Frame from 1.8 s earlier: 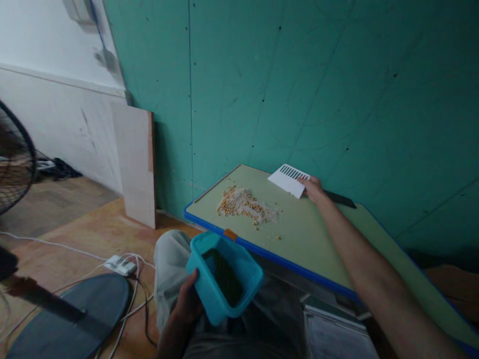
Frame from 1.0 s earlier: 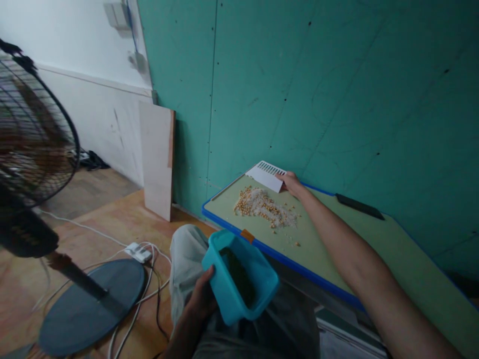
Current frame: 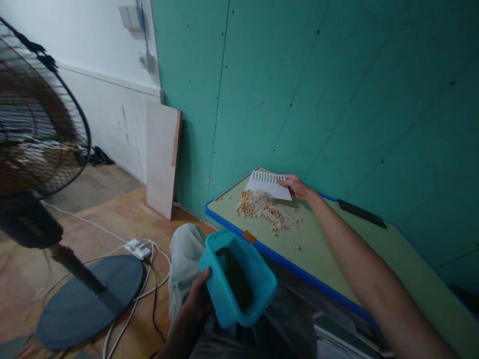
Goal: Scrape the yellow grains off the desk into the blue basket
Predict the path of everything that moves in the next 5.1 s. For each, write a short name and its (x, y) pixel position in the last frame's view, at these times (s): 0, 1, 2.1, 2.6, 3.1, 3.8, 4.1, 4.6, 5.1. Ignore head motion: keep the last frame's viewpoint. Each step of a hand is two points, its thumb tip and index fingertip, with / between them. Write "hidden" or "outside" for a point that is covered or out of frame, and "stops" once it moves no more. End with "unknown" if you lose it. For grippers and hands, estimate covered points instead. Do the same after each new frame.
white slotted plastic scraper: (269, 185) (265, 170) (247, 179) (248, 179) (238, 180) (237, 182) (253, 174) stops
blue plastic basket: (238, 277) (203, 247) stops
left hand: (212, 268)/(225, 259) (173, 248)/(188, 236) (175, 247)/(193, 234) stops
right hand: (273, 183)/(274, 182) (271, 165)/(276, 162) (256, 176)/(259, 164) (253, 177)/(258, 164) (246, 177)/(252, 163) (245, 180)/(250, 166) (257, 173)/(263, 160) (259, 176)/(261, 164) (260, 176)/(264, 164)

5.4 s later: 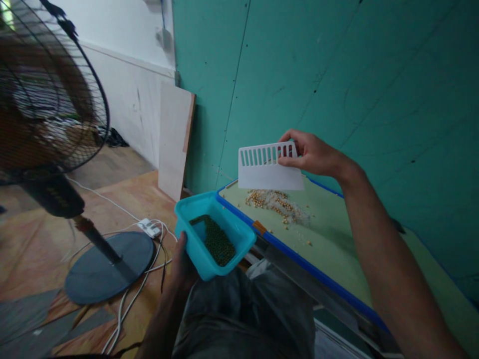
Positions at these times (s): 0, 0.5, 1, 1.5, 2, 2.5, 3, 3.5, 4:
white slotted plastic scraper: (269, 167) (254, 171) (268, 168) (274, 174) (276, 176) (276, 175) (279, 173) stops
right hand: (274, 166)/(281, 151) (262, 170)/(266, 156) (273, 166)/(278, 152) (279, 169)/(281, 155) (280, 172)/(280, 158) (279, 171)/(280, 157) (283, 169)/(283, 155) stops

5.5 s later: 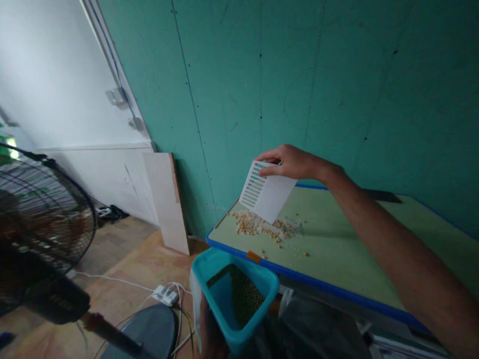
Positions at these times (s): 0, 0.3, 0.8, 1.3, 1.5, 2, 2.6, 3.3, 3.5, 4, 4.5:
white slotted plastic scraper: (266, 190) (259, 194) (252, 198) (252, 203) (253, 204) (252, 208) (248, 212) (245, 218) (243, 218) (243, 219) (236, 223)
left hand: (208, 284)/(223, 277) (213, 279)/(220, 270) (208, 285)/(223, 269) (208, 285)/(220, 266) (208, 285)/(220, 268) (204, 282)/(224, 268) (207, 283)/(221, 267) (211, 281)/(222, 275) stops
right hand: (260, 174)/(252, 167) (249, 179)/(240, 171) (242, 184)/(236, 185) (239, 183)/(235, 181) (239, 183)/(236, 182) (238, 187)/(235, 187) (235, 190)/(231, 189) (232, 193)/(227, 193) (230, 194)/(226, 194) (228, 196)/(224, 195) (222, 198)/(218, 197)

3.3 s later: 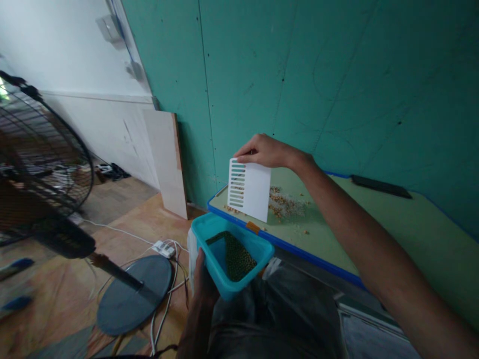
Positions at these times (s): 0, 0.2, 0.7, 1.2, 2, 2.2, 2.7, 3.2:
white slotted plastic scraper: (249, 189) (248, 190) (247, 191) (240, 193) (262, 174) (260, 178) (252, 183) (248, 186)
right hand: (239, 162)/(234, 161) (237, 163)/(232, 163) (235, 164)/(230, 163) (228, 165)/(223, 164) (253, 148)/(251, 146) (255, 151)/(252, 151) (247, 155)/(243, 155) (241, 159)/(238, 159)

